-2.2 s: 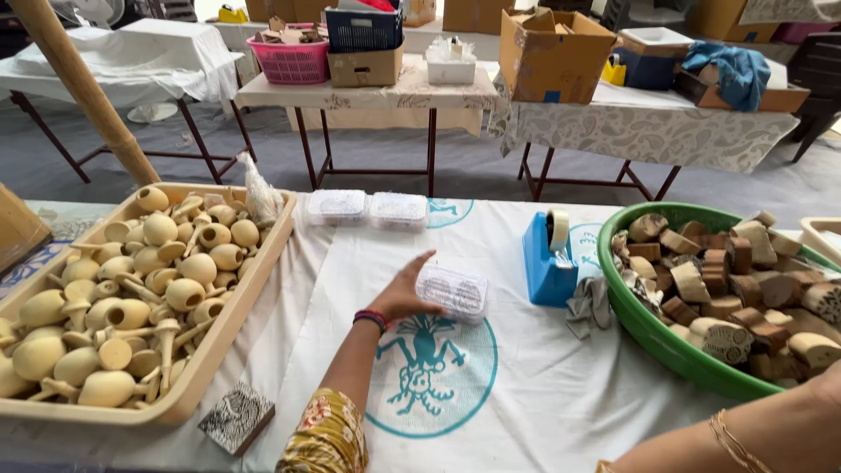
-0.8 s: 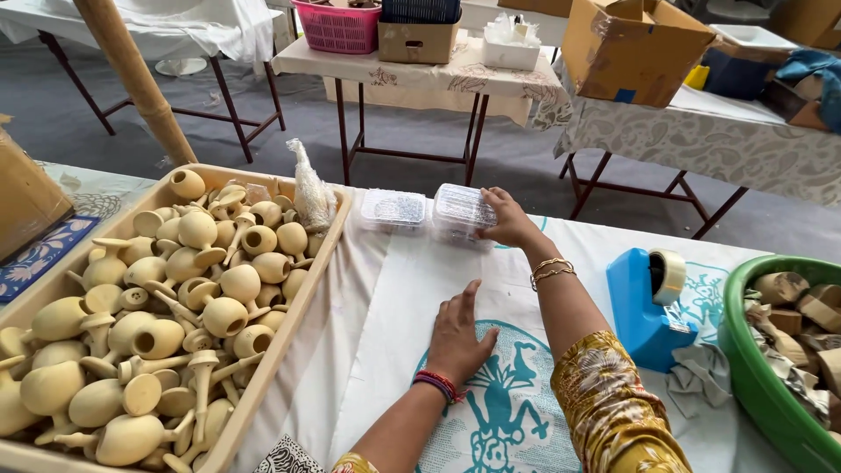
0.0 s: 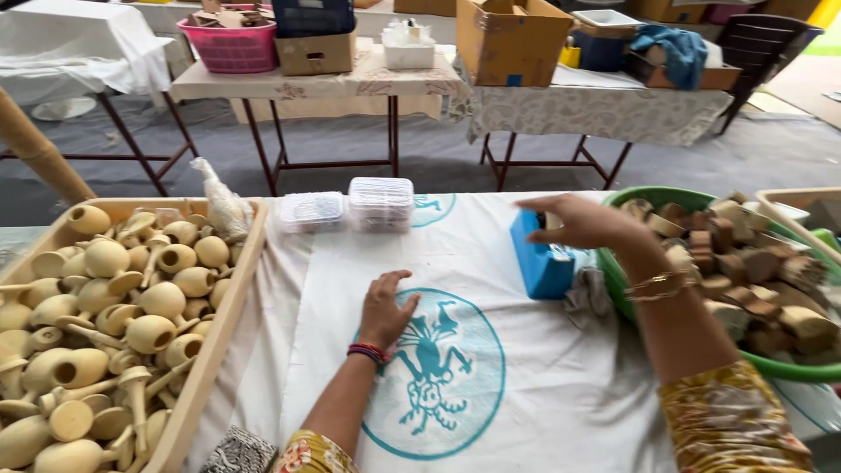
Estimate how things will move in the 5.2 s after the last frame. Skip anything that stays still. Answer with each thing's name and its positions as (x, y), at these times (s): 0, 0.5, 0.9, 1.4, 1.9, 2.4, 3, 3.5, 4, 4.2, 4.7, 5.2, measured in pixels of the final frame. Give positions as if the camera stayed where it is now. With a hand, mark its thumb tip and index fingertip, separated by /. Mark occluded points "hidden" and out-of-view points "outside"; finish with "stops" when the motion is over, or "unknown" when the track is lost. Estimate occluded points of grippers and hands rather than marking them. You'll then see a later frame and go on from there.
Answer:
leaf-pattern wooden printing block: hidden hidden (489, 267) (441, 311) (434, 299) (427, 290) (430, 298) (429, 297) (427, 297) (424, 297) (409, 297) (423, 297)
round pointed wooden printing block: hidden hidden hidden (674, 254) (672, 247) (670, 240) (491, 280) (461, 297) (461, 297) (461, 297) hidden hidden
finely lined wooden printing block: hidden hidden hidden hidden hidden hidden (684, 265) (684, 265) (678, 258) (678, 221) (438, 302) (550, 238)
left hand: (416, 295)/(408, 275) (418, 296)/(410, 286) (422, 294)/(412, 276) (450, 337)/(438, 292) (437, 316)/(435, 283) (445, 309)/(425, 278) (446, 327)/(433, 277) (435, 317)/(429, 275) (441, 320)/(428, 273) (436, 318)/(426, 276) (427, 323)/(411, 277) (437, 321)/(431, 277)
right hand: (526, 243)/(515, 202) (656, 271)/(673, 235) (488, 287)/(480, 261) (568, 227)/(571, 201) (665, 263)/(683, 225) (668, 228)/(682, 226) (492, 267)/(488, 267) (518, 247)/(518, 242) (674, 274)/(682, 245) (669, 228)/(695, 204) (424, 329)/(452, 299) (526, 254)/(550, 231)

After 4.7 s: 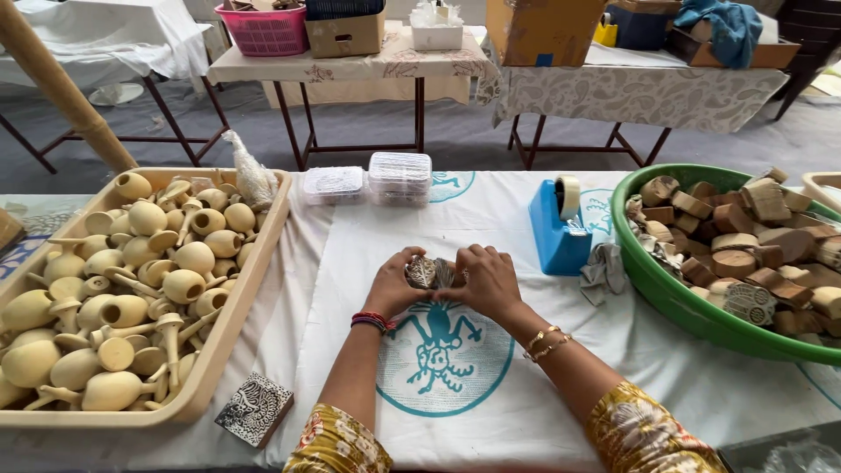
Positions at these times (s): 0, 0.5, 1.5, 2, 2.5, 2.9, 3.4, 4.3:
finely lined wooden printing block: (445, 275) (560, 213) (722, 251) stops
narrow oval wooden printing block: hidden hidden (470, 269) (467, 266) (467, 266) (467, 266) (509, 243) (600, 193)
grey cloth rag: (602, 272) (602, 272) (602, 272) (599, 246) (595, 244) (593, 255) (435, 254) (614, 206)
left hand: (437, 298)/(423, 253) (447, 297)/(443, 254) (449, 296)/(432, 252) (439, 273)/(410, 232) (437, 273)/(424, 228) (437, 273)/(426, 240) (403, 238)/(438, 243) (424, 247)/(432, 249)
right hand: (433, 303)/(462, 275) (538, 232)/(564, 208) (481, 306)/(478, 265) (575, 271)/(577, 253) (576, 262)/(590, 244) (581, 271)/(582, 269) (421, 274)/(420, 255) (590, 215)/(615, 194)

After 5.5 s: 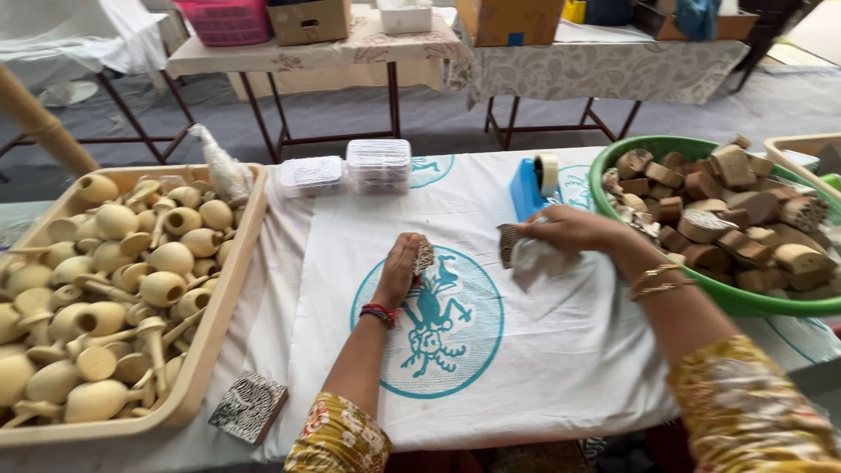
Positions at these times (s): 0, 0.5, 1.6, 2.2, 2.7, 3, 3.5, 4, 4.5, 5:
leaf-pattern wooden printing block: (423, 256) (424, 251) (432, 257) (432, 250) (424, 244) (441, 248) (451, 246) (448, 245) (443, 245) (434, 244)
floral-pattern wooden printing block: (510, 243) (463, 262) hidden hidden hidden hidden hidden hidden hidden hidden
grey cloth rag: (541, 258) (496, 215) (454, 241) (458, 241) (451, 233) (460, 229) (471, 229) (467, 234) (462, 234) (458, 238)
left hand: (414, 235)/(425, 243) (411, 234)/(428, 238) (411, 231)/(437, 239) (427, 220)/(436, 251) (403, 218)/(429, 227) (420, 220)/(442, 226) (437, 224)/(448, 227) (436, 225)/(448, 231) (428, 223)/(445, 228) (419, 219)/(437, 225)
right hand: (520, 229)/(529, 244) (492, 198)/(491, 202) (437, 248)/(437, 236) (439, 247)/(439, 237) (435, 243)/(437, 226) (445, 234)/(443, 216) (451, 230)/(455, 220) (448, 236)/(452, 222) (447, 239)/(448, 223) (442, 246)/(440, 230)

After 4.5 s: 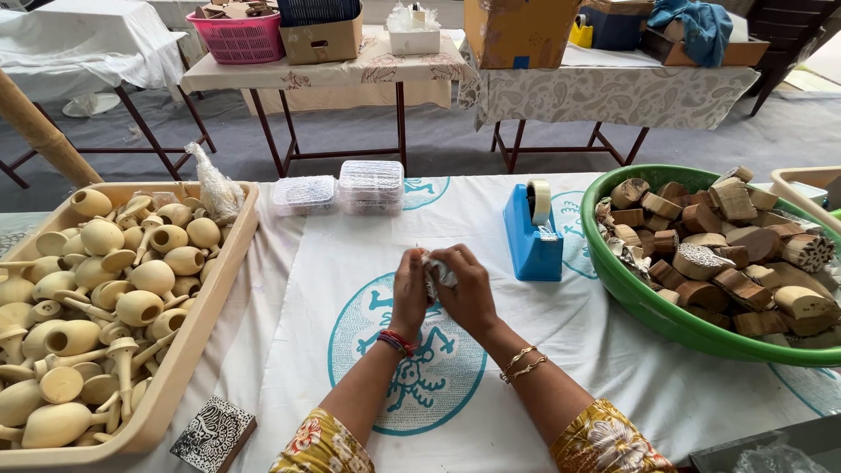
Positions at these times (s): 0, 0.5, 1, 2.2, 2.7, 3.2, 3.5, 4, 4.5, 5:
leaf-pattern wooden printing block: (428, 276) (420, 273) (412, 262) (414, 262) (413, 263) (412, 263) (433, 276) (429, 277) (429, 280) (414, 263)
grey cloth rag: (440, 271) (435, 275) (426, 287) (427, 288) (428, 292) (426, 290) (451, 270) (448, 271) (449, 273) (433, 290)
left hand: (413, 253)/(432, 257) (405, 248)/(424, 254) (388, 248)/(413, 250) (391, 247)/(421, 257) (389, 247)/(412, 251) (388, 245)/(414, 256) (417, 252)/(439, 267) (409, 249)/(437, 263) (408, 254)/(439, 264) (386, 246)/(418, 252)
right hand: (431, 270)/(432, 255) (426, 278)/(424, 262) (414, 291)/(412, 275) (415, 288)/(416, 273) (412, 289)/(417, 278) (412, 290)/(417, 277) (436, 265)/(442, 257) (432, 266)/(437, 257) (433, 269)/(438, 258) (414, 288)/(418, 276)

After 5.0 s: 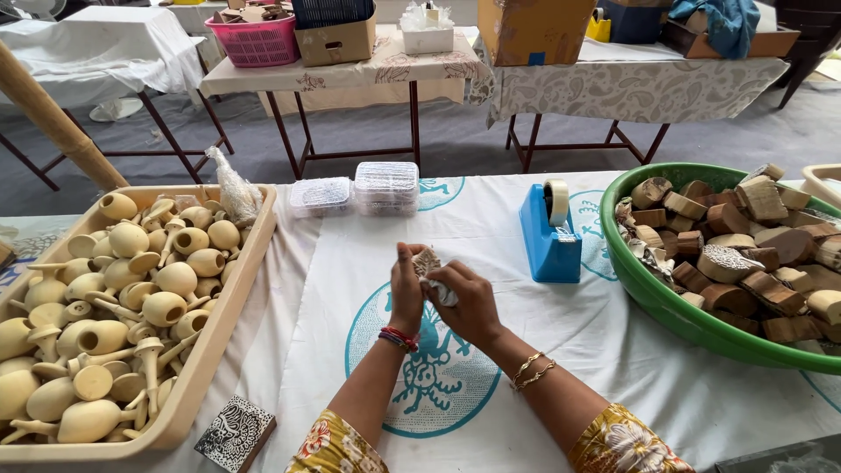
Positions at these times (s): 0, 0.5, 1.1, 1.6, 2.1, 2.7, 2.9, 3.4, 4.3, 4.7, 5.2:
leaf-pattern wooden printing block: (426, 264) (428, 262) (429, 263) (433, 263) (429, 265) (434, 264) (444, 271) (434, 266) (428, 269) (445, 280) (442, 280)
grey cloth rag: (444, 292) (447, 291) (444, 295) (450, 291) (455, 280) (455, 286) (460, 278) (452, 288) (453, 282) (467, 272) (463, 272)
left hand: (397, 247)/(429, 253) (400, 246)/(431, 253) (402, 246)/(432, 251) (409, 247)/(438, 256) (405, 245)/(433, 252) (407, 244)/(438, 252) (427, 250)/(457, 262) (410, 245)/(441, 255) (406, 243)/(433, 251) (421, 253)/(452, 264) (417, 252)/(450, 268)
right hand: (426, 289)/(429, 278) (429, 289)/(431, 275) (426, 294)/(427, 278) (433, 289)/(435, 277) (440, 277)/(445, 268) (438, 283)/(440, 274) (445, 271)/(449, 262) (433, 286)/(438, 275) (438, 281)/(439, 268) (453, 262)/(457, 255) (447, 267)/(452, 257)

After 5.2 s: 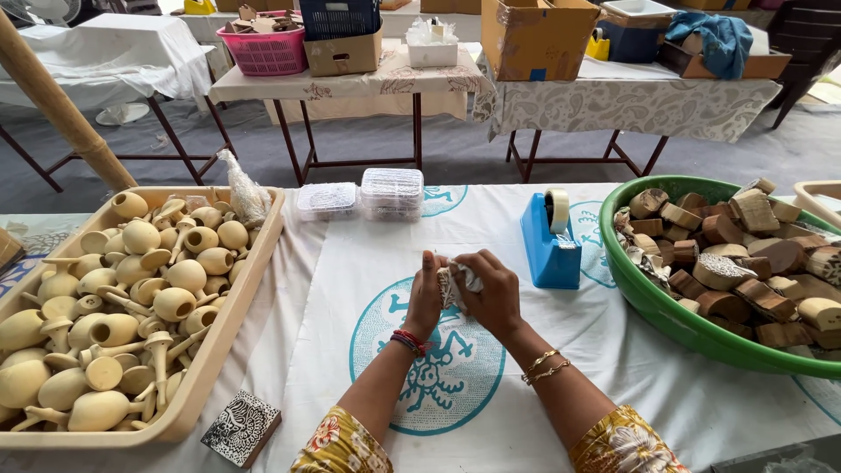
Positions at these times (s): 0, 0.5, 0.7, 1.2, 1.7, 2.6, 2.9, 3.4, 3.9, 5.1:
leaf-pattern wooden printing block: (447, 284) (450, 286) (438, 277) (448, 281) (449, 284) (429, 268) (459, 288) (464, 291) (453, 275) (443, 272)
grey cloth rag: (468, 276) (470, 278) (463, 277) (464, 277) (468, 279) (449, 303) (481, 277) (484, 285) (479, 289) (468, 269)
left hand: (423, 256)/(455, 273) (428, 256)/(460, 267) (414, 252)/(447, 262) (433, 254)/(452, 265) (426, 253)/(458, 266) (401, 247)/(432, 257) (441, 256)/(467, 272) (461, 265)/(467, 261) (463, 283)/(457, 256) (456, 272)/(449, 249)
right hand: (452, 271)/(458, 261) (455, 271)/(460, 262) (450, 275)/(454, 262) (454, 272)/(457, 264) (454, 275)/(458, 265) (431, 301)/(434, 287) (465, 267)/(469, 260) (473, 261)/(470, 256) (463, 267)/(460, 262) (453, 268)/(454, 256)

